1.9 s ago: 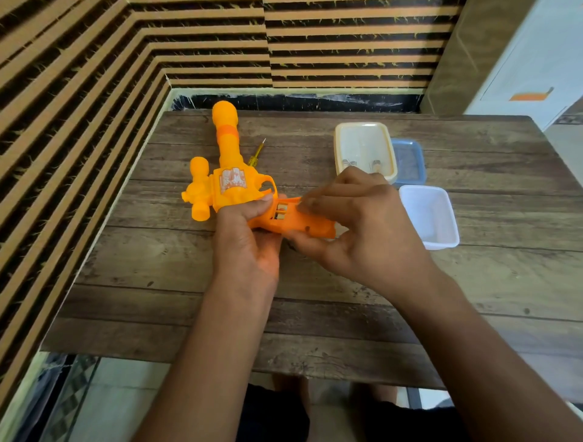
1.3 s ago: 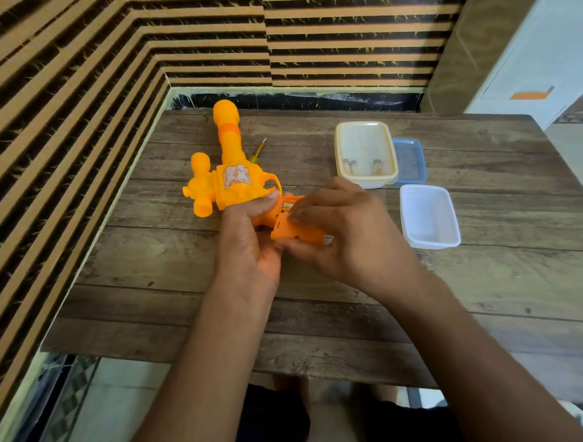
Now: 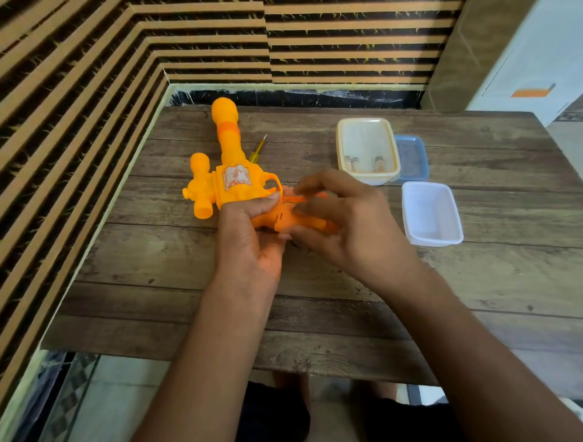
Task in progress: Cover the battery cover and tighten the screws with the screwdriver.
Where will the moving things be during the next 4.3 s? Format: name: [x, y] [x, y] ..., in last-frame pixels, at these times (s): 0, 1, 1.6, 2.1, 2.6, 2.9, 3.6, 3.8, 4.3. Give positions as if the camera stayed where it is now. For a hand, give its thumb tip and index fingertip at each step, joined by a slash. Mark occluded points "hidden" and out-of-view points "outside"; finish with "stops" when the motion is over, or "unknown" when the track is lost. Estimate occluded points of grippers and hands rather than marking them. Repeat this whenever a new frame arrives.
orange and yellow toy gun: [237, 177] [223, 177] [224, 177] [235, 177] stops
small metal screw: hidden hidden hidden [320, 206] [307, 209] [298, 220] [293, 223] [293, 224] hidden
left hand: [282, 197]/[281, 185] [261, 201]/[247, 178] [262, 200]/[246, 178] [278, 202]/[267, 182] [284, 201]/[269, 187] [282, 203]/[273, 190] [280, 202]/[274, 186] [281, 203]/[277, 188] [280, 201]/[271, 184]
right hand: [290, 227]/[299, 215] [338, 234]/[322, 234] [331, 240]/[317, 243] [331, 203]/[325, 207] [312, 208]/[312, 208] [301, 216]/[301, 215] [296, 224]/[297, 221] [296, 226]/[297, 220] [300, 227]/[310, 205]

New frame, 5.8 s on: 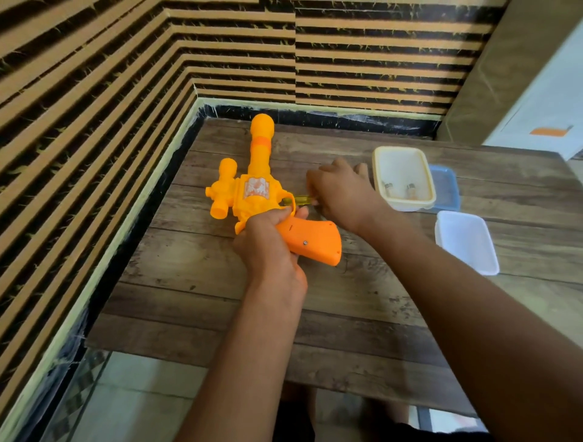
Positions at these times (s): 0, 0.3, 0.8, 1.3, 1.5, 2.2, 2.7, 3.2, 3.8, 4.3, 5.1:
orange and yellow toy gun: [257, 188] [262, 190] [297, 199] [298, 199] [298, 199] [303, 199] [306, 201] [311, 201] [310, 201] [308, 201] [313, 200]
orange battery cover: [312, 237] [317, 241] [356, 249] [353, 251] [353, 251] [358, 253] stops
small metal screw: [305, 243] [310, 246] [351, 256] [348, 257] [348, 257] [367, 258] [364, 264] [370, 264] stops
yellow screwdriver: [304, 200] [334, 208] [403, 189] [408, 203] [396, 207] [394, 206] [394, 218] [391, 226] [394, 227] [393, 223] [388, 223]
left hand: [292, 208]/[275, 194] [299, 212]/[283, 198] [344, 226]/[329, 217] [347, 222]/[334, 220] [342, 225]/[335, 220] [349, 228]/[350, 222] [348, 232]/[343, 222] [352, 232]/[358, 213] [349, 231]/[356, 219] [350, 229]/[349, 216] [357, 237]/[365, 220]
right hand: [323, 196]/[318, 190] [352, 212]/[345, 203] [398, 204]/[398, 193] [399, 204]/[403, 200] [391, 206]/[389, 201] [373, 217]/[396, 192] [391, 210]/[392, 179] [379, 221]/[377, 200] [378, 215]/[381, 196] [382, 216]/[375, 195] [372, 218]/[377, 170]

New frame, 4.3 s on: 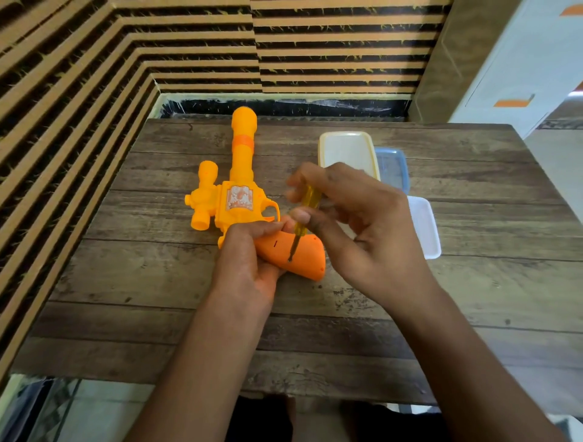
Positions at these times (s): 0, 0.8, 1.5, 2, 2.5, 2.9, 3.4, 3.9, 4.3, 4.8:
right hand: [301, 209]/[291, 187] [293, 211]/[285, 160] [292, 207]/[292, 188] [304, 205]/[292, 187] [303, 208]/[292, 198] [299, 208]/[295, 190] [307, 205]/[290, 186] [299, 204]/[295, 195] [299, 214]/[285, 200] [300, 215]/[287, 203]

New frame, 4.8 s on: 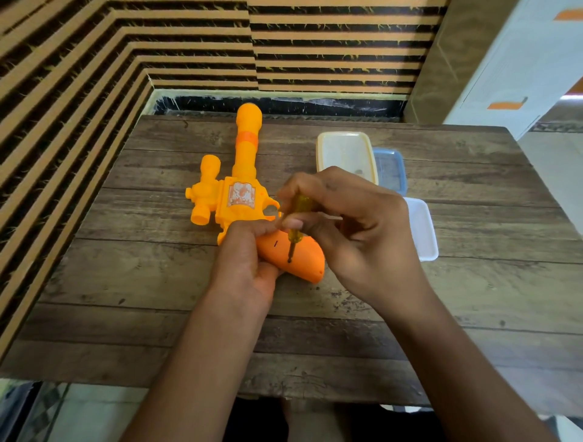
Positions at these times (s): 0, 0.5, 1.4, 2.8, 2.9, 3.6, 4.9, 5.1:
left hand: [284, 225]/[289, 205] [286, 227]/[285, 205] [286, 225]/[293, 218] [283, 225]/[285, 198] [287, 228]/[295, 209] [285, 224]/[296, 208] [282, 228]/[280, 212] [284, 226]/[286, 210]
right hand: [298, 215]/[286, 203] [301, 215]/[286, 204] [303, 210]/[296, 201] [293, 218]/[288, 196] [289, 214]/[292, 189] [302, 211]/[292, 187] [298, 214]/[289, 184] [299, 211]/[292, 180]

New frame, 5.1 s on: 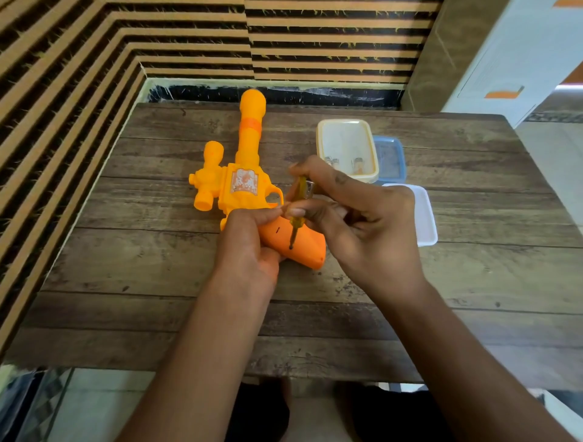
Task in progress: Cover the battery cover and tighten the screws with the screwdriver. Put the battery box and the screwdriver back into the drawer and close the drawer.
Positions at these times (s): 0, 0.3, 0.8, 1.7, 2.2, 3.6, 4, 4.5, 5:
orange and yellow toy gun: [244, 181] [244, 182] [234, 183] [216, 194] stops
orange battery cover: [298, 241] [301, 243] [287, 243] [258, 258] [258, 253] stops
small metal screw: [291, 248] [294, 250] [280, 248] [250, 262] hidden hidden hidden hidden hidden
yellow screwdriver: [299, 210] [307, 208] [309, 196] [284, 186] [295, 186] stops
small white plastic box: [423, 215] [423, 215] [423, 215] [423, 215] [423, 215] [380, 238] [380, 238] [385, 237] [387, 238]
blue plastic lid: [389, 159] [389, 159] [389, 159] [389, 159] [389, 159] [399, 181] [400, 189] [401, 203] [374, 230]
left hand: [286, 213]/[288, 197] [287, 211]/[297, 211] [279, 216]/[280, 204] [242, 232]/[225, 249] [243, 187]/[238, 197] [349, 214]/[343, 216] [349, 211]/[341, 214] [349, 207]/[343, 212] [342, 194]/[347, 213]
right hand: [303, 196]/[296, 164] [306, 196]/[304, 172] [319, 192]/[321, 175] [303, 224]/[274, 221] [317, 203]/[295, 189] [394, 200]/[402, 201] [382, 205]/[408, 183] [386, 216]/[413, 183] [369, 219]/[388, 203]

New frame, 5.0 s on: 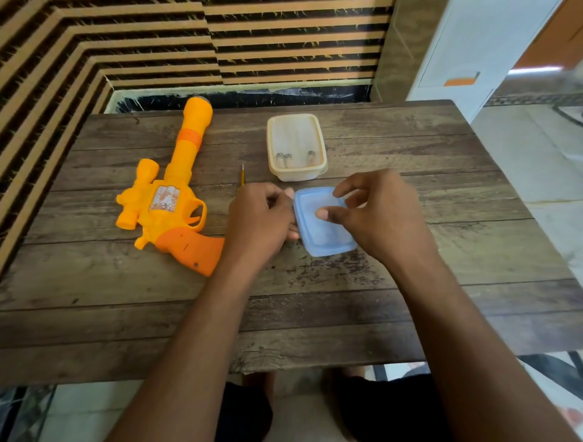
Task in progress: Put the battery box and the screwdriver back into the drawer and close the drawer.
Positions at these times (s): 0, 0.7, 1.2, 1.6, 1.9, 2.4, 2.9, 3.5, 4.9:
yellow screwdriver: [242, 180] [242, 180] [242, 180] [242, 180] [242, 180] [238, 210] [232, 158] [232, 93] hidden
small white plastic box: [324, 226] [314, 213] [316, 187] [311, 199] [327, 201] [328, 198] [317, 133] [275, 91] hidden
blue plastic lid: [324, 221] [314, 208] [316, 183] [311, 196] [327, 198] [328, 195] [316, 127] [275, 90] hidden
left hand: [290, 188]/[296, 206] [294, 180]/[302, 189] [285, 145]/[298, 166] [288, 155]/[300, 180] [232, 154]/[237, 164] [251, 189]/[235, 181] [290, 123]/[295, 133] [259, 103]/[267, 105] unknown
right hand: [316, 209]/[336, 193] [323, 201]/[335, 188] [348, 137]/[341, 196] [343, 137]/[326, 197] [363, 142]/[353, 202] [354, 141]/[356, 195] [375, 33]/[376, 129] [315, 135]/[327, 162] unknown

